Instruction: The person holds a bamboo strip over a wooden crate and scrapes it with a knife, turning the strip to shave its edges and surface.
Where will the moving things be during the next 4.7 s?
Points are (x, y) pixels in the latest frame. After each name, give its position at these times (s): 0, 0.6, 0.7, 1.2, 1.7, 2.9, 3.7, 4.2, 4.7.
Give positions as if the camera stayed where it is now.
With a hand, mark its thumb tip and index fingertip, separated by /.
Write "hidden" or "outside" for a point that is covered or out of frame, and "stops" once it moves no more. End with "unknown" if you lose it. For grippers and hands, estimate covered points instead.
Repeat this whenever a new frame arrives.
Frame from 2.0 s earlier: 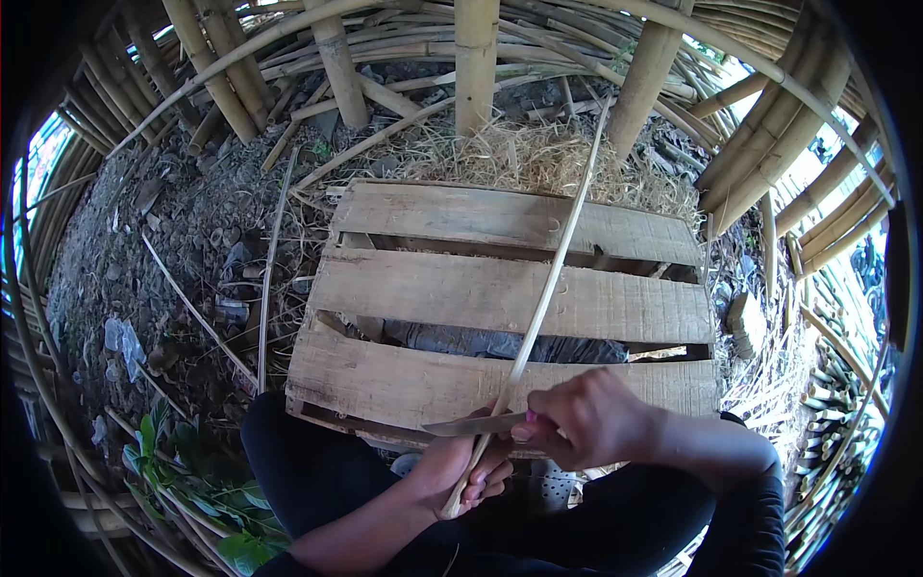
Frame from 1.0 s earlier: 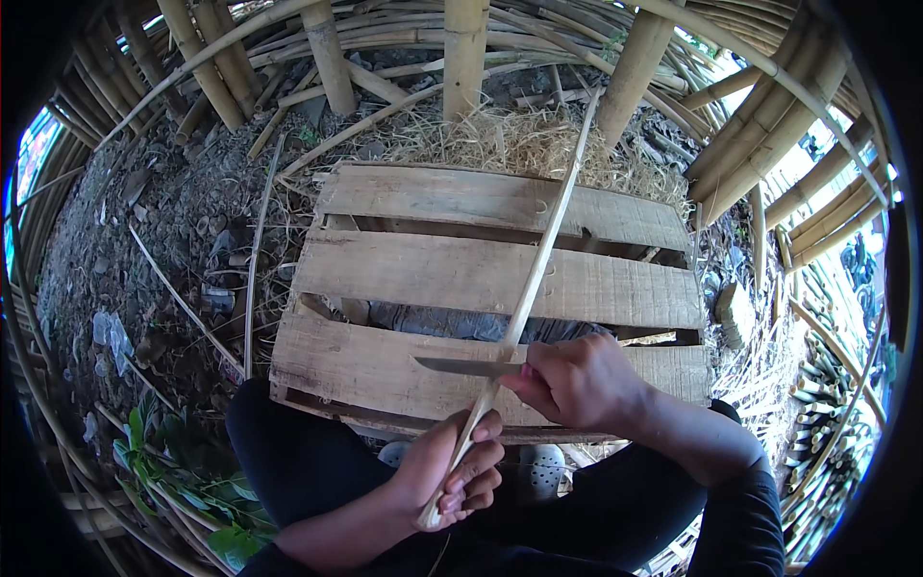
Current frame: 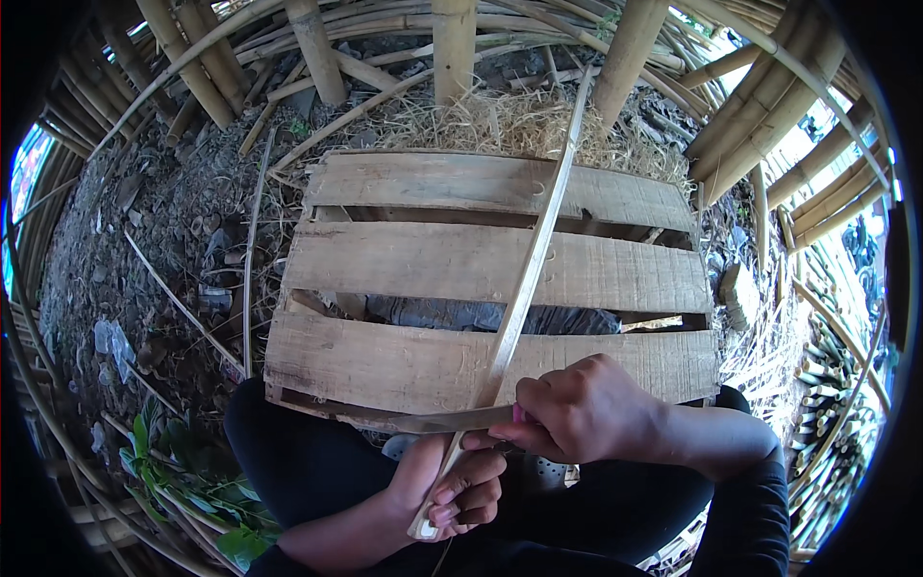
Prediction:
long flat bamboo strip: (526, 288) (526, 289) (528, 289) (528, 298) (515, 294) (484, 290) (475, 287) (548, 293) (547, 295)
knife with pink handle: (490, 417) (491, 416) (498, 382) (498, 425) (510, 376) (558, 283) (536, 313) (503, 413) (538, 305)
left hand: (476, 425)/(467, 448) (478, 426)/(465, 449) (482, 426)/(466, 449) (471, 448)/(459, 461) (463, 433)/(437, 454) (436, 430)/(411, 449) (448, 411)/(435, 445) (496, 411)/(500, 464) (484, 410)/(502, 462)
right hand: (507, 431)/(551, 413) (505, 433)/(550, 412) (507, 407)/(550, 395) (513, 437)/(556, 424) (526, 399)/(560, 385) (576, 304)/(598, 301) (563, 325)/(582, 327) (527, 424)/(559, 404) (556, 317)/(580, 323)

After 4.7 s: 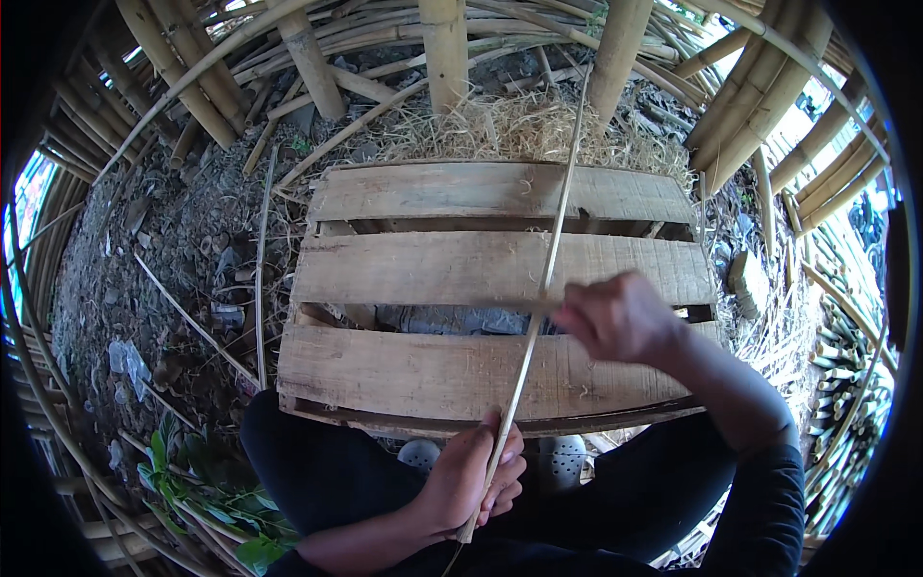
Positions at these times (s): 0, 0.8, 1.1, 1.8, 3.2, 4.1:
long flat bamboo strip: (544, 296) (543, 301) (538, 300) (524, 296) stops
knife with pink handle: (537, 306) (511, 385) (527, 351) (525, 324) (512, 319) (500, 404)
left hand: (488, 411)/(508, 461) (492, 417)/(519, 456) (487, 415)/(508, 459) (474, 406)/(492, 454) (475, 398)/(485, 446) (483, 412)/(498, 461)
right hand: (554, 316)/(579, 321) (532, 391)/(555, 372) (538, 358)/(560, 342) (540, 331)/(568, 329) (532, 328)/(562, 326) (536, 373)/(560, 390)

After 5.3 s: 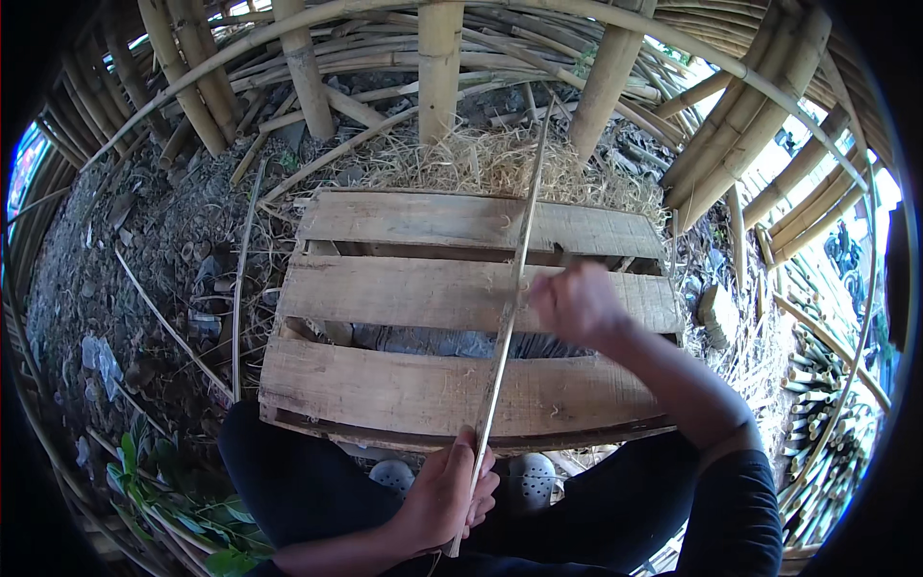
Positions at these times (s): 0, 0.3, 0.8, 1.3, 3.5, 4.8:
long flat bamboo strip: (508, 320) (505, 325) (501, 327) (469, 311) (466, 305) (455, 302)
knife with pink handle: (525, 297) (531, 291) (576, 248) (504, 305) (549, 409) (561, 231)
left hand: (465, 428)/(486, 474) (461, 432)/(482, 479) (457, 424)/(479, 473) (430, 407)/(452, 454) (405, 393)/(428, 438) (406, 397)/(427, 441)
right hand: (531, 286)/(557, 302) (540, 275)/(567, 305) (598, 278)/(605, 271) (566, 330)/(545, 293) (585, 470)/(589, 424) (589, 280)/(581, 241)

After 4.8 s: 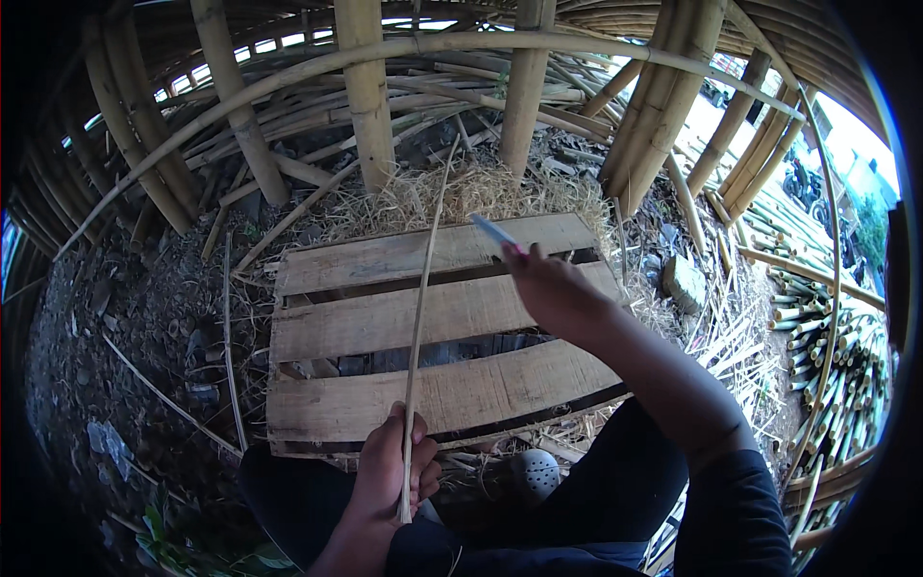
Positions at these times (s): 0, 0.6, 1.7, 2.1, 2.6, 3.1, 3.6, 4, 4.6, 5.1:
long flat bamboo strip: (420, 317) (453, 318) (482, 318) (482, 316) (475, 314) (471, 306) (472, 309) (478, 327) (475, 331) (473, 321)
knife with pink handle: (505, 242) (506, 251) (473, 316) (471, 319) (475, 337) (611, 305) (751, 288) (759, 252) (704, 256) (654, 339)
left hand: (396, 405)/(421, 437) (428, 410)/(455, 446) (433, 421)/(419, 394) (415, 411)/(414, 384) (456, 423)/(457, 398) (446, 422)/(467, 411) (450, 426)/(470, 423) (480, 441)/(483, 428) (498, 465)/(484, 431) (503, 473)/(486, 431)
right hand: (539, 278)/(524, 247) (541, 267)/(545, 260) (478, 342)/(497, 356) (476, 344)/(501, 357) (473, 354)/(495, 358) (592, 322)/(605, 340) (754, 290)/(743, 319) (819, 251)/(806, 300) (730, 291)/(720, 328) (671, 277)/(654, 321)

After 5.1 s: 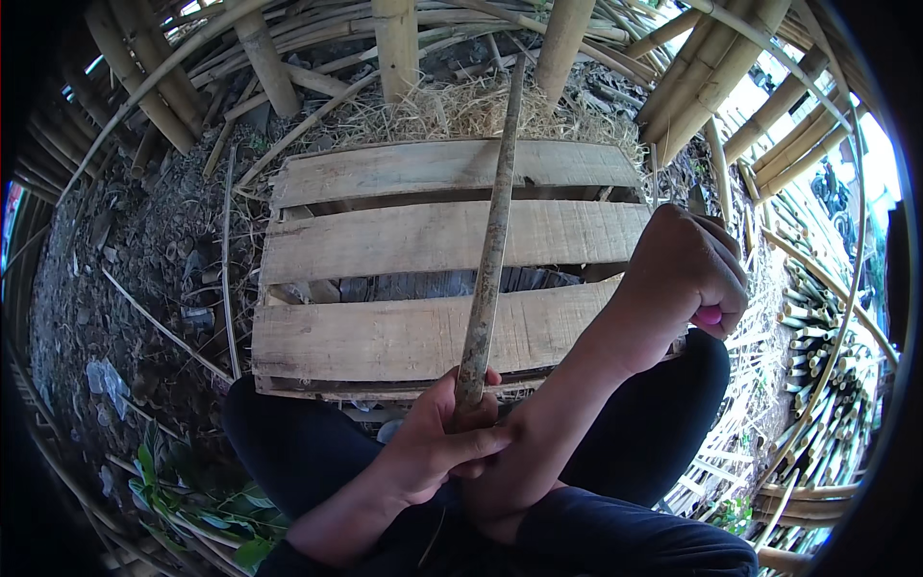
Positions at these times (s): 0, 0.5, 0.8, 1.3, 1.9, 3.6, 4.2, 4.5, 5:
long flat bamboo strip: (493, 251) (492, 250) (490, 245) (494, 240) (494, 241) (494, 251) (490, 241) (493, 239) (487, 220)
knife with pink handle: (704, 309) (732, 196) (735, 197) (745, 191) (759, 176) (780, 183) (649, 57) (530, 244) (470, 322)
left hand: (510, 438)/(495, 384) (506, 432)/(491, 378) (507, 426)/(490, 379) (507, 423)/(492, 379) (508, 419)/(497, 378) (526, 433)/(502, 380) (444, 358)/(490, 382) (456, 362)/(494, 388) (441, 357)/(473, 384)
right hand: (733, 241)/(708, 287) (762, 237)/(734, 287) (766, 242)/(739, 286) (780, 239)/(749, 280) (784, 200)/(755, 266) (809, 233)/(780, 282) (666, 106)/(659, 124) (555, 254)/(557, 251) (505, 335)/(520, 329)

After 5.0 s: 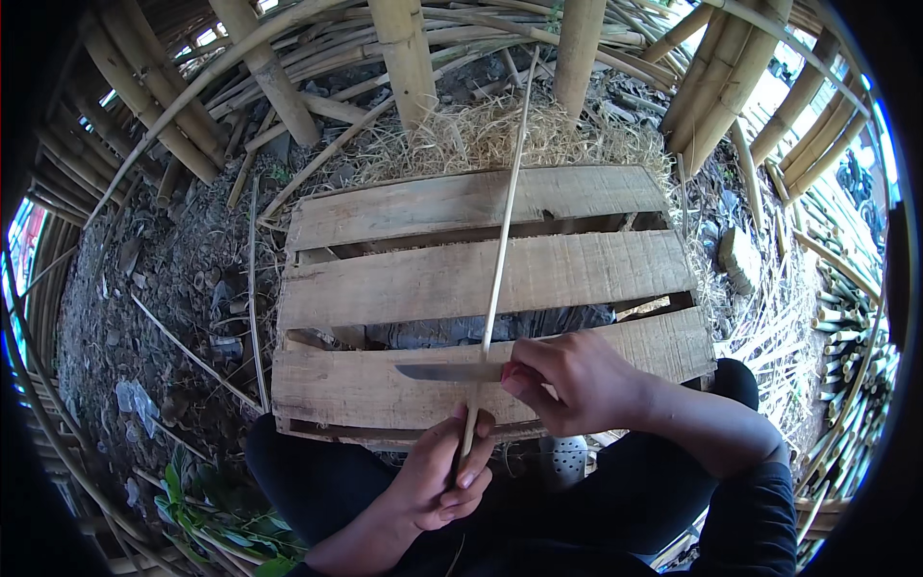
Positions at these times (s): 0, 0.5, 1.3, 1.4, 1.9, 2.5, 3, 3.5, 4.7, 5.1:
long flat bamboo strip: (500, 264) (508, 275) (501, 281) (498, 284) (498, 287) (499, 295) (482, 292) (492, 280) (494, 291) (481, 287)
knife with pink handle: (483, 372) (475, 419) (483, 411) (510, 326) (500, 350) (501, 379) (504, 326) (510, 314) (501, 345) (478, 413)
left hand: (454, 406)/(485, 433) (480, 424)/(497, 459) (459, 415)/(474, 451) (460, 409)/(476, 451) (471, 420)/(479, 470) (475, 428)/(482, 477) (478, 436)/(462, 465) (475, 431)/(466, 467) (476, 434)/(461, 469) (473, 441)/(457, 473)
right hand: (519, 385)/(535, 379) (498, 431)/(525, 412) (503, 399)/(539, 396) (522, 319)/(554, 338) (515, 325)/(554, 349) (530, 329)/(560, 346) (525, 324)/(555, 345) (522, 304)/(557, 324) (512, 334)/(543, 348) (504, 364)/(537, 379)

